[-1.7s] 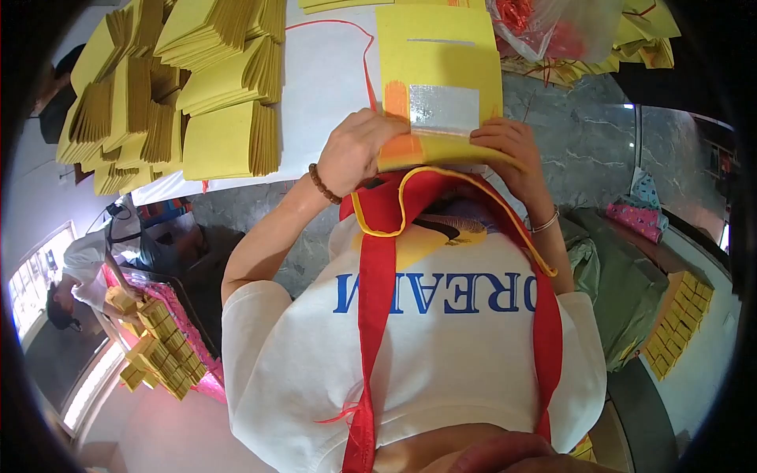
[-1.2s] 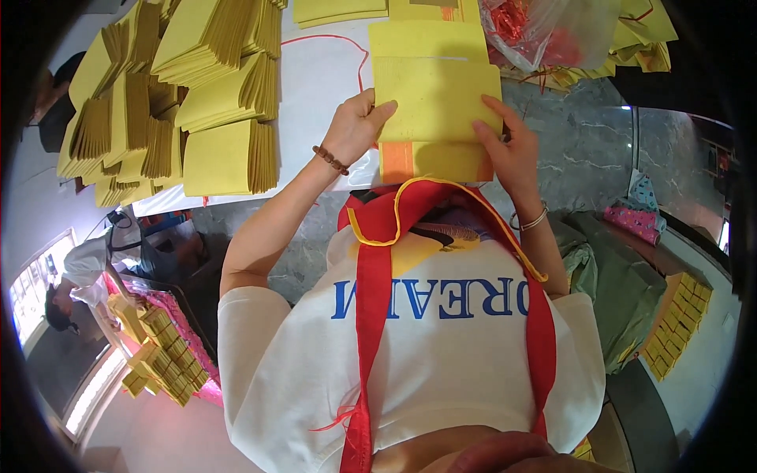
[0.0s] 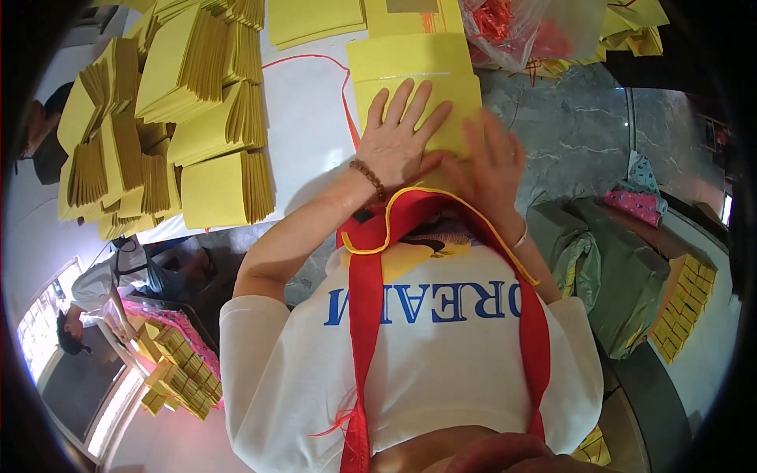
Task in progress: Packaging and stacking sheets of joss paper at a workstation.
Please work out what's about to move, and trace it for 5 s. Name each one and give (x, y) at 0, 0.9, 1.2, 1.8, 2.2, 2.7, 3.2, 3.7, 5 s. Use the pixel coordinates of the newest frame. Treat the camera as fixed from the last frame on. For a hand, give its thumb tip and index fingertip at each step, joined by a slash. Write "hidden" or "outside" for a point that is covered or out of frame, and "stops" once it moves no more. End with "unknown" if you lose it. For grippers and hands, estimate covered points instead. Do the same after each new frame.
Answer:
yellow joss paper bundle with silver foil: (420, 116) (380, 8) outside (313, 15) stops
left hand: (445, 154)/(446, 106) (334, 53)/(354, 12) (311, 14)/outside (321, 36)/(333, 5) (319, 35)/outside (401, 190)/(419, 167) (407, 182)/(409, 168) (403, 189)/(426, 171) (398, 177)/(404, 136)
right hand: (458, 153)/(479, 118) (497, 146)/(499, 120) (469, 157)/(468, 136) (470, 158)/(467, 139) (479, 149)/(481, 128) (469, 140)/(464, 131) (480, 131)/(466, 123) (468, 149)/(467, 126) (462, 145)/(465, 124)

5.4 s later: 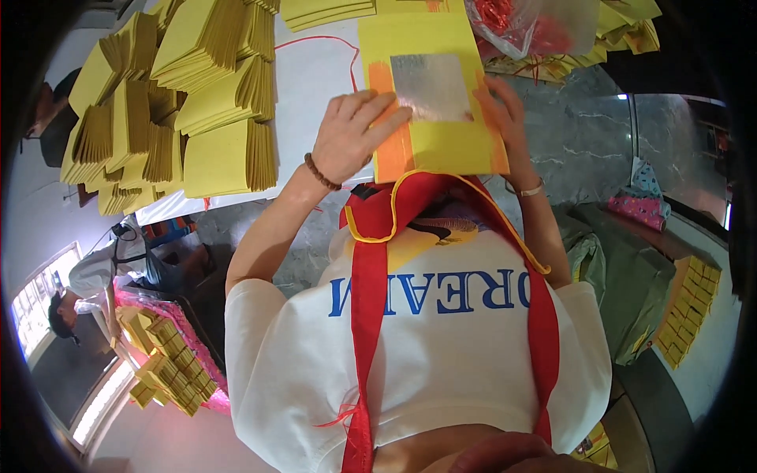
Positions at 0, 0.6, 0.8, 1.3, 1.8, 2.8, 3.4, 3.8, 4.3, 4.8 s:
yellow joss paper bundle with silver foil: (431, 90) (429, 89) (428, 88) (426, 85) (424, 84) (426, 82) outside outside outside hidden
left hand: (373, 126)/(404, 109) (387, 102)/(385, 97) (388, 98)/(388, 97) (389, 91)/(379, 86) (445, 111)/(448, 78) (437, 113)/(449, 84) (320, 5)/outside (329, 26)/outside (333, 18)/outside (402, 159)/(423, 135)
right hand: (471, 123)/(474, 102) (473, 106)/(473, 89) (467, 113)/(470, 89) (465, 106)/(467, 87) (464, 104)/(467, 86) (513, 109)/(500, 91) (481, 121)/(478, 110) (484, 120)/(481, 110) (494, 116)/(493, 103) (468, 116)/(466, 110)

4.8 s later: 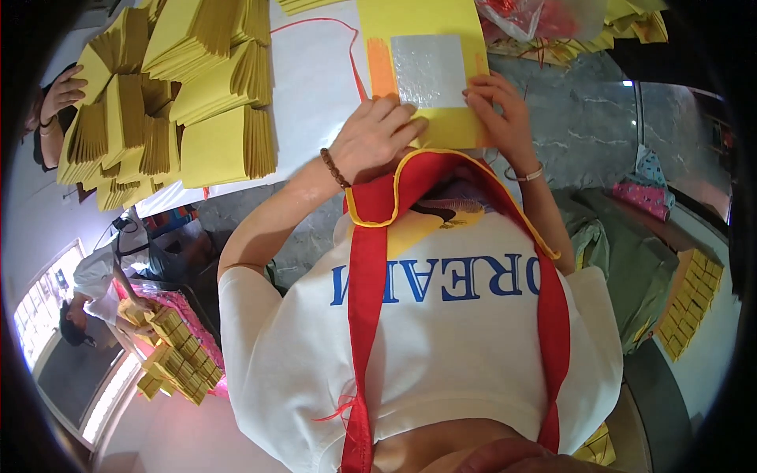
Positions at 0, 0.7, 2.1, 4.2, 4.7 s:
yellow joss paper bundle with silver foil: (426, 71) (427, 71) (426, 64) (423, 60) (421, 56)
left hand: (404, 144)/(425, 119) (406, 123)/(408, 118) (384, 115)/(405, 86) (444, 99)/(446, 56) (439, 102)/(447, 66)
right hand: (472, 100)/(470, 93) (486, 86)/(470, 86) (478, 98)/(471, 83) (467, 93)/(474, 66) (469, 122)/(464, 87)

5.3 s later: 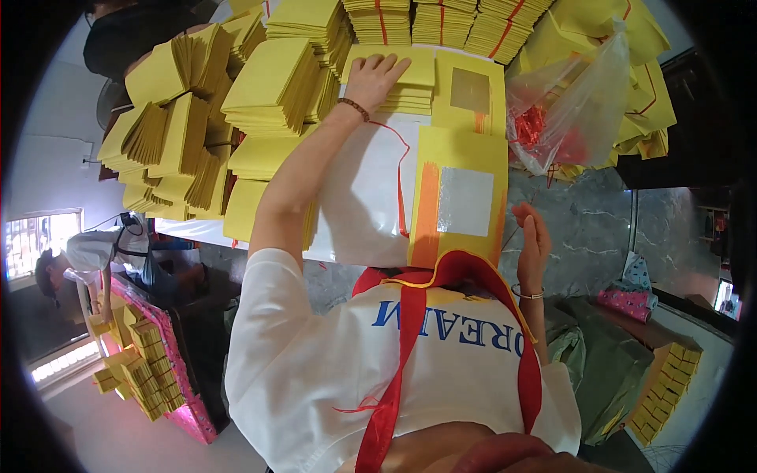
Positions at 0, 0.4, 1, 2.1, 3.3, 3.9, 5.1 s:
left hand: (388, 77)/(408, 58) (390, 87)/(411, 74) (392, 109)/(410, 77) (401, 178)/(404, 171) (411, 200)/(418, 190) (411, 196)/(422, 186) (401, 220)/(409, 199)
right hand: (530, 219)/(522, 204) (518, 227)/(517, 212) (560, 218)/(565, 202) (630, 229)/(652, 231) (518, 207)/(499, 188) (509, 207)/(486, 193) (513, 215)/(495, 194)

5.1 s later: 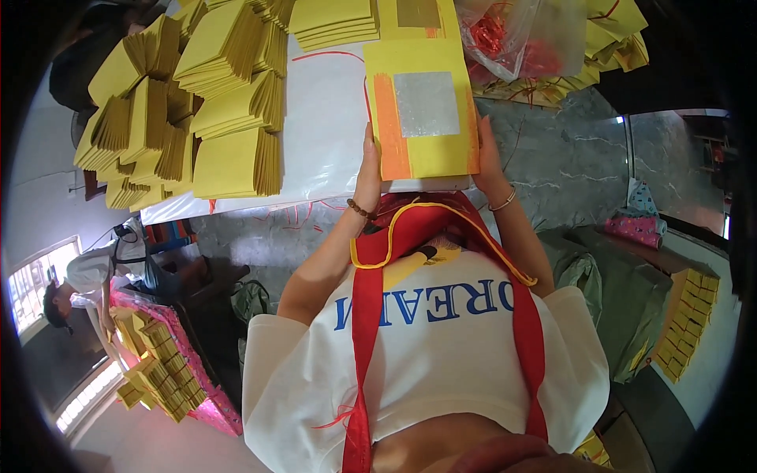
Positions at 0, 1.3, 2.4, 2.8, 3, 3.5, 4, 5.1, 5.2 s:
yellow joss paper bundle with silver foil: (423, 105) (423, 103) (422, 96) (422, 97) (423, 98) (425, 123) (420, 108) stops
left hand: (364, 140)/(372, 121) (403, 147)/(402, 143) (396, 127)/(396, 133) (394, 135)/(398, 124) (381, 143)/(397, 112) (384, 162)/(395, 141) (386, 130)/(378, 109) (442, 140)/(435, 96) (441, 140)/(434, 96)
right hand: (485, 115)/(463, 101) (493, 122)/(461, 124) (463, 147)/(460, 121) (462, 132)/(457, 118) (464, 135)/(460, 119) (463, 163)/(457, 137) (457, 121)/(458, 101) (452, 120)/(460, 94) (450, 120)/(459, 88)

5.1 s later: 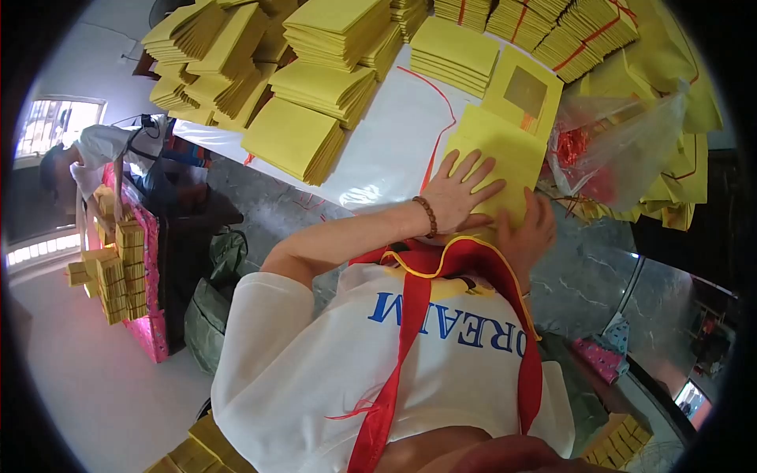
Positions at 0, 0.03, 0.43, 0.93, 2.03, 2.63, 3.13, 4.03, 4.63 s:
yellow joss paper bundle with silver foil: (487, 183) (488, 183) (493, 177) (498, 166) (461, 46) (461, 46) hidden hidden hidden
left hand: (487, 220)/(503, 182) (486, 220)/(502, 181) (473, 220)/(497, 180) (469, 185)/(493, 167) (440, 76)/(466, 46) (436, 149)/(445, 139) (446, 226)/(466, 204) (447, 202)/(447, 202) (454, 197)/(449, 202)
right hand: (505, 209)/(523, 190) (503, 209)/(527, 187) (479, 214)/(502, 188) (552, 212)/(549, 195) (524, 222)/(529, 206) (529, 213)/(536, 196) (519, 223)/(511, 211) (532, 219)/(512, 207) (510, 222)/(512, 207)

